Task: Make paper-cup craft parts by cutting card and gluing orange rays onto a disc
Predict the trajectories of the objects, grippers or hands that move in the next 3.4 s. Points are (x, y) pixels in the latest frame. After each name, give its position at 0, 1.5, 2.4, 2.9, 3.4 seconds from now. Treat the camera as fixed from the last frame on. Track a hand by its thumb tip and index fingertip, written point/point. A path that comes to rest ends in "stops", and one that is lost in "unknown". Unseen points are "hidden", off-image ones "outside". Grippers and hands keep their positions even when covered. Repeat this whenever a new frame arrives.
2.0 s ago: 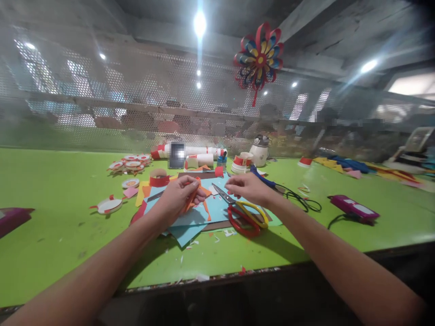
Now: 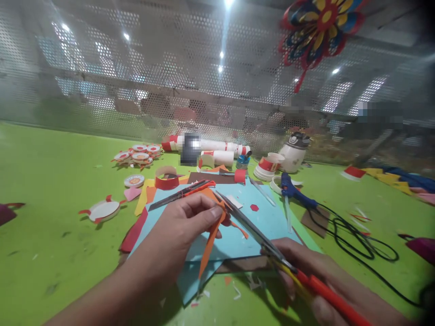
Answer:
red and yellow handled scissors: (282, 261) (274, 265) (276, 266) (278, 268) (279, 269)
right hand: (308, 302)/(263, 252) (290, 303)/(258, 278) (290, 301)/(261, 275) (293, 305)/(259, 270) (296, 306)/(262, 268)

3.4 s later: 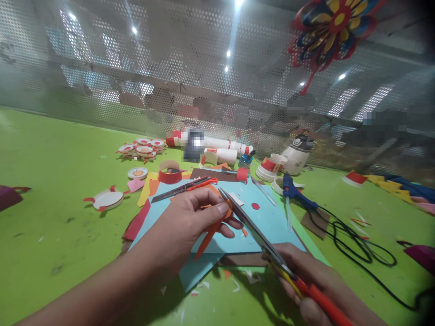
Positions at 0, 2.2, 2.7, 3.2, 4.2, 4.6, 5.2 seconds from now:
red and yellow handled scissors: (280, 264) (284, 266) (285, 267) (285, 269) (281, 235) (277, 237) (282, 248)
orange card strip with rounded head: (210, 235) (225, 215) (225, 215) (224, 215) (213, 218) (215, 218) (223, 230)
left hand: (234, 205)/(227, 216) (234, 207)/(229, 216) (233, 207)/(228, 217) (229, 210)/(224, 217) (225, 200)/(221, 192) (228, 206)/(224, 195) (238, 225)/(227, 197)
right hand: (296, 299)/(262, 263) (300, 309)/(268, 259) (293, 303)/(268, 259) (295, 304)/(267, 261) (277, 236)/(275, 226) (279, 238)/(277, 225) (232, 206)/(233, 210)

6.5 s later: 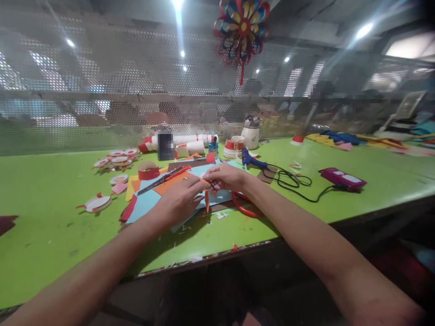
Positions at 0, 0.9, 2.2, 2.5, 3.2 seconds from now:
orange card strip with rounded head: (207, 197) hidden (207, 212) stops
left hand: (199, 196)/(209, 192) (198, 192)/(201, 197) (203, 214)/(210, 215) (199, 216)/(209, 215) (197, 216)/(205, 220)
right hand: (202, 179)/(208, 182) (216, 155)/(218, 163) (253, 161)/(252, 157) unknown

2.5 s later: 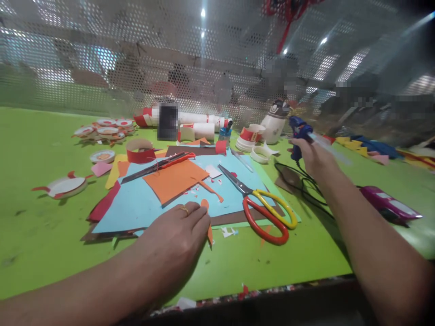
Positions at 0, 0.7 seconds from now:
left hand: (198, 233)/(211, 231) (195, 233)/(204, 237)

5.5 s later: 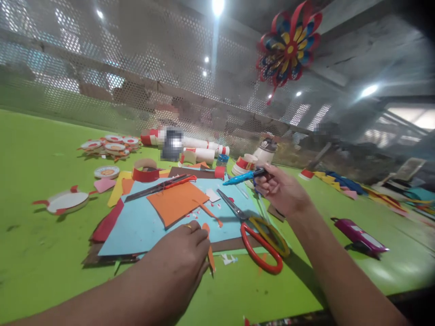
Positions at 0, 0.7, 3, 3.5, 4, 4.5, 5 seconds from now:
blue and black pen: (245, 177) (233, 205) (227, 210) (244, 202) (226, 211) stops
left hand: (212, 256)/(214, 259) (205, 258)/(215, 253) (212, 259)/(214, 254) (210, 255)/(211, 254) (213, 257)/(212, 257) (212, 260)/(216, 253) (209, 257)/(214, 250)
right hand: (264, 165)/(261, 168) (238, 197)/(238, 202) (226, 207)/(228, 209) (250, 191)/(247, 193) (229, 204)/(229, 207) (227, 205)/(228, 208) (225, 205)/(226, 211)

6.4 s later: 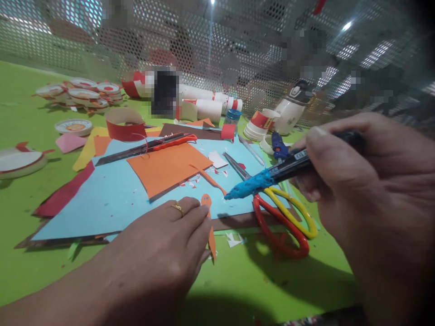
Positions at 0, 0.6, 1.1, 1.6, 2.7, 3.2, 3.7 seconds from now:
blue and black pen: (289, 167) (255, 177) (256, 177) (253, 179) (266, 163) (280, 80) hidden
right hand: (309, 138)/(300, 157) (263, 161)/(266, 171) (263, 159)/(267, 170) (261, 163)/(263, 175) (284, 143)/(281, 153) (302, 51)/(295, 65) unknown

